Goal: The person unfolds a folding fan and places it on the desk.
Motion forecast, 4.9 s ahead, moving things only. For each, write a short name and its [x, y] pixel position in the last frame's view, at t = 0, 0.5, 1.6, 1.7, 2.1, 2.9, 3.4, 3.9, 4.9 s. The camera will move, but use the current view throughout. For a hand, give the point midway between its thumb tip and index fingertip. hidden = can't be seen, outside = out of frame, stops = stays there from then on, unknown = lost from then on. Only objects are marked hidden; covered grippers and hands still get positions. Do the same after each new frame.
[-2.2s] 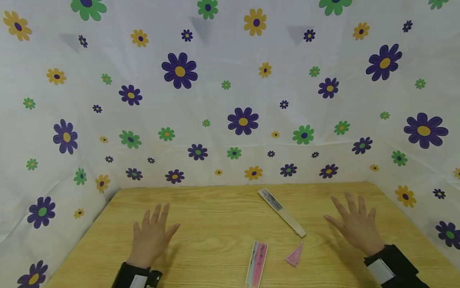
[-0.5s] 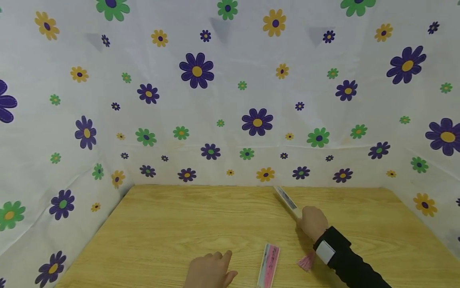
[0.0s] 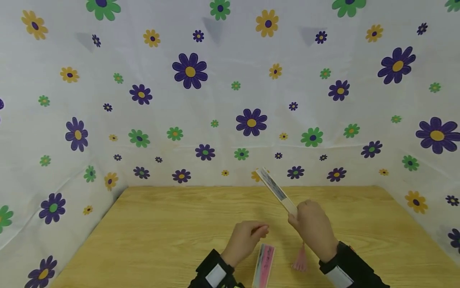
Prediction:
white floral folding fan with pink tassel: [282, 198] [269, 216] [265, 230] [265, 230] [264, 228] [269, 226] [272, 224] [275, 223] [279, 219]
left hand: [260, 223] [267, 221] [258, 237] [257, 236] [256, 237] [255, 236] [254, 234] [253, 234] [249, 231]
right hand: [283, 213] [271, 228] [265, 241] [266, 240] [267, 238] [275, 237] [282, 237] [284, 237] [286, 236]

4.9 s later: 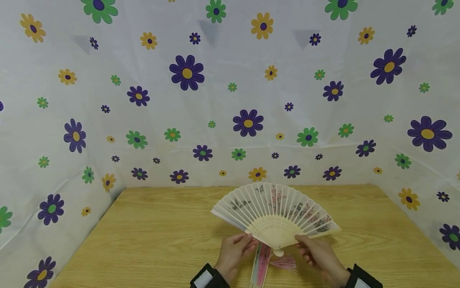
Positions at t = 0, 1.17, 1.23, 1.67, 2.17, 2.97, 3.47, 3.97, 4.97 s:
white floral folding fan with pink tassel: [275, 217] [283, 215] [285, 215] [321, 210] [332, 219] stops
pink and white folding fan: [259, 270] [259, 270] [259, 270] hidden hidden [262, 259] [260, 249] [255, 243] [267, 237]
left hand: [246, 229] [251, 229] [254, 228] [288, 214] [282, 223] unknown
right hand: [283, 233] [292, 234] [295, 231] [329, 219] [342, 237] outside outside [259, 242] [257, 250]

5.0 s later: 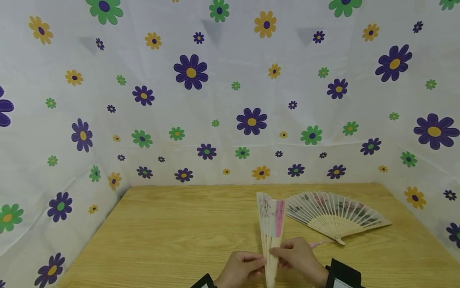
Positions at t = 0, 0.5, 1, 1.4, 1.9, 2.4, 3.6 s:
pink and white folding fan: [271, 234] [269, 230] [267, 228] [266, 228] [264, 224] [260, 220] hidden
left hand: [257, 251] [254, 250] [251, 249] [248, 250] [247, 247] [242, 244] unknown
right hand: [261, 247] [266, 245] [269, 241] stops

